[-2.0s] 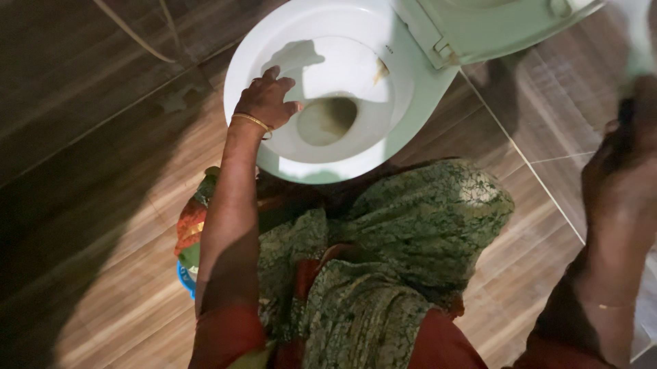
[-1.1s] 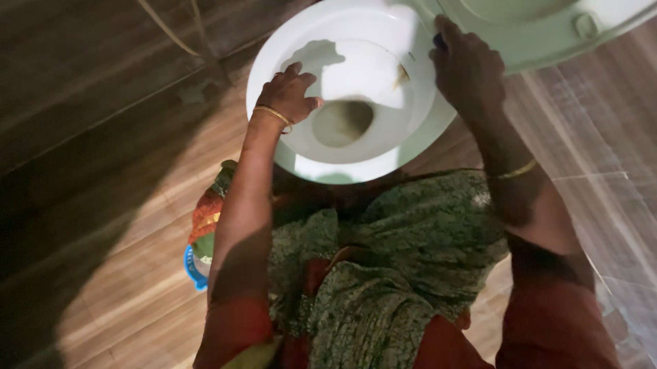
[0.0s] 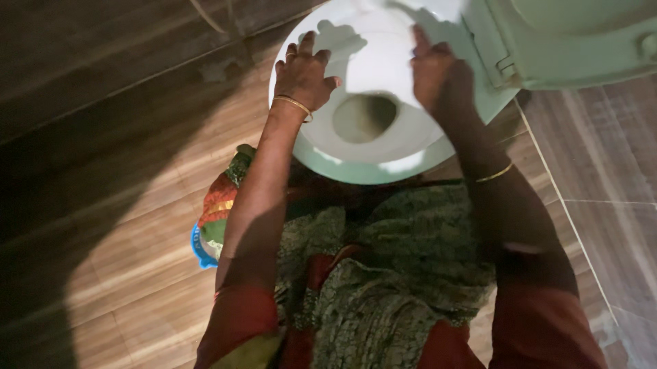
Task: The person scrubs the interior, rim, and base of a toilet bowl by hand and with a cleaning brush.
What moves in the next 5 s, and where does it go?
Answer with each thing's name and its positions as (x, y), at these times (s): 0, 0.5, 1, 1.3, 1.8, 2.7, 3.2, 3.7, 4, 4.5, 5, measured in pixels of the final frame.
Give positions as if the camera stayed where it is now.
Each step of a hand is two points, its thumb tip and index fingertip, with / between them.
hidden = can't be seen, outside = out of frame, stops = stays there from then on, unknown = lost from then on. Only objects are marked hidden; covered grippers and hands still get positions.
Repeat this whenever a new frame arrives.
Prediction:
white toilet brush with blue grip: (402, 21) (376, 44) (384, 43) (370, 52) (400, 60) (387, 63) (360, 75) (354, 95) (361, 119) (368, 77) (368, 121)
left hand: (337, 84)/(325, 56) (336, 81)/(323, 54) (320, 59)/(308, 25) (308, 56)/(297, 25) (317, 61)/(305, 34) (323, 65)/(315, 46) (325, 67)/(317, 47) (325, 62)/(317, 40) (327, 63)/(319, 44) stops
right hand: (412, 65)/(418, 29) (394, 80)/(393, 44) (390, 81)/(397, 40) (382, 89)/(379, 45) (412, 86)/(414, 57) (399, 87)/(397, 62) (380, 92)/(374, 83) (371, 106)/(377, 95) (372, 123)/(382, 107) (369, 90)/(389, 82) (379, 128)/(386, 116)

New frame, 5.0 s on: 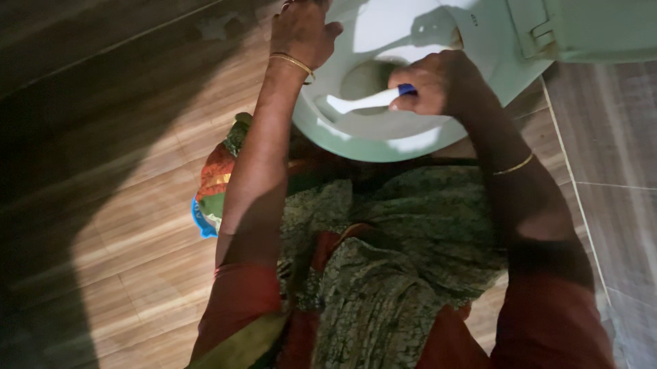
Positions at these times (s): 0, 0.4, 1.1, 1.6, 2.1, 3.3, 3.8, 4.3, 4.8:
white toilet brush with blue grip: (380, 98) (389, 49) (380, 101) (454, 23) (436, 72) (380, 99) (367, 87) (386, 52) (448, 18)
right hand: (391, 106)/(399, 93) (393, 64)/(404, 50) (403, 121)/(395, 102) (477, 36)/(465, 32) (459, 89)/(455, 74) (398, 103)/(391, 96) (395, 97)/(377, 90) (401, 67)/(399, 53) (457, 42)/(457, 23)

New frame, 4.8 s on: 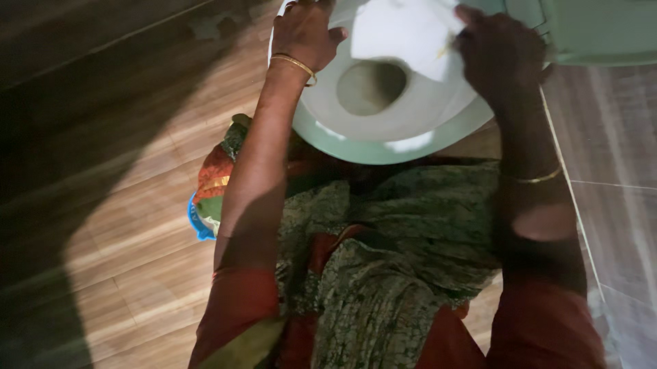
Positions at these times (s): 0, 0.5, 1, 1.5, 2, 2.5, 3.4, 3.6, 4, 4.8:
white toilet brush with blue grip: (448, 16) (435, 1) (519, 13) (521, 30) outside (423, 2) (394, 9) outside outside (384, 11)
left hand: (344, 35)/(330, 7) (341, 38)/(327, 15) (343, 36)/(328, 18) (342, 39)/(329, 16) (344, 41)/(330, 20) (344, 41)/(330, 19) (343, 44)/(331, 23) (344, 45)/(332, 22) (352, 50)/(340, 26) (389, 37)/(391, 39)
right hand: (456, 41)/(457, 21) (442, 22)/outside (539, 32)/(533, 7) (546, 55)/(546, 23) (444, 10)/(446, 4) (447, 8)/(451, 4) (401, 32)/outside (422, 19)/outside (415, 26)/outside (411, 37)/(396, 13)

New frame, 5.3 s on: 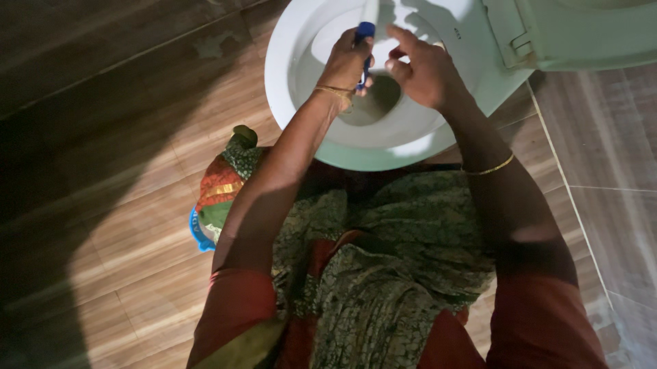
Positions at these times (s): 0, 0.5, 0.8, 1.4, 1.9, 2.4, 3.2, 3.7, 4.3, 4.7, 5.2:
white toilet brush with blue grip: (370, 14) (382, 21) (389, 18) (377, 13) (396, 14) (405, 19) (435, 2) (434, 4) (408, 15) (408, 12) (389, 23)
left hand: (369, 40)/(371, 37) (381, 49)/(387, 57) (391, 61)/(394, 63) (401, 79)/(404, 64) (405, 72)/(405, 62) (417, 76)/(417, 75) (397, 64)/(389, 46) (391, 58)/(383, 43) stops
right hand: (391, 59)/(391, 27) (388, 36)/(386, 0) (385, 34)/outside (382, 28)/(385, 1) (397, 21)/outside (422, 5)/(398, 3) (427, 32)/outside (424, 33)/outside (407, 45)/outside (405, 46)/outside (398, 53)/(411, 6)

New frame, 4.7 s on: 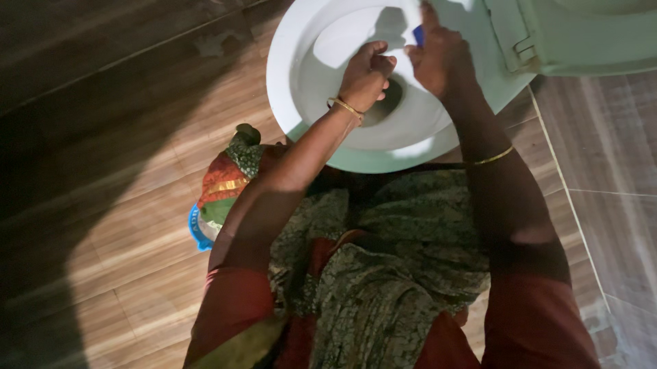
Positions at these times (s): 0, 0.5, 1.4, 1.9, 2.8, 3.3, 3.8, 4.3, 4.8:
white toilet brush with blue grip: (413, 15) (393, 26) (407, 64) (375, 52) (365, 63) (387, 67) (367, 108) (357, 116) (358, 115)
left hand: (393, 59)/(386, 46) (392, 59)/(385, 46) (394, 62)/(387, 50) (399, 77)/(393, 69) (335, 13)/(338, 18) (326, 11)/(327, 15) (324, 11)/(326, 19) (328, 17)/(325, 29) (326, 24)/(323, 32)
right hand: (409, 49)/outside (402, 56)/(416, 10) (417, 88)/(424, 67) (397, 82)/(396, 62) (375, 93)/(375, 68) (410, 79)/(403, 79) (392, 110)/(382, 104) (379, 116)/(370, 110) (375, 117)/(367, 111)

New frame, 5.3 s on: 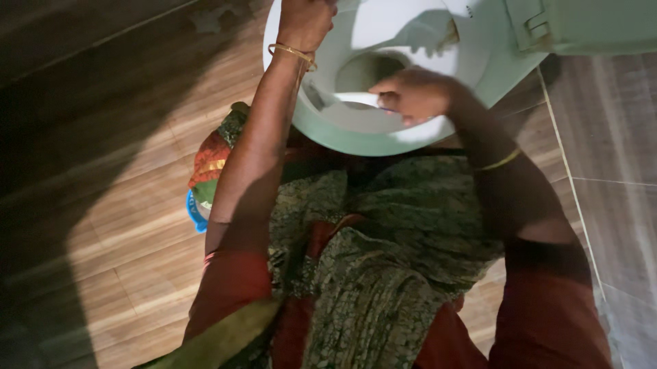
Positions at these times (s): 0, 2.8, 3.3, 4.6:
white toilet brush with blue grip: (363, 98) (458, 38) (483, 10) outside
left hand: outside/(330, 11) (361, 7)/(355, 7) (360, 7)/outside (358, 21)/(346, 8)
right hand: (380, 100)/(373, 94) (475, 52)/(470, 42) (491, 40)/(496, 5) (437, 17)/(444, 2)

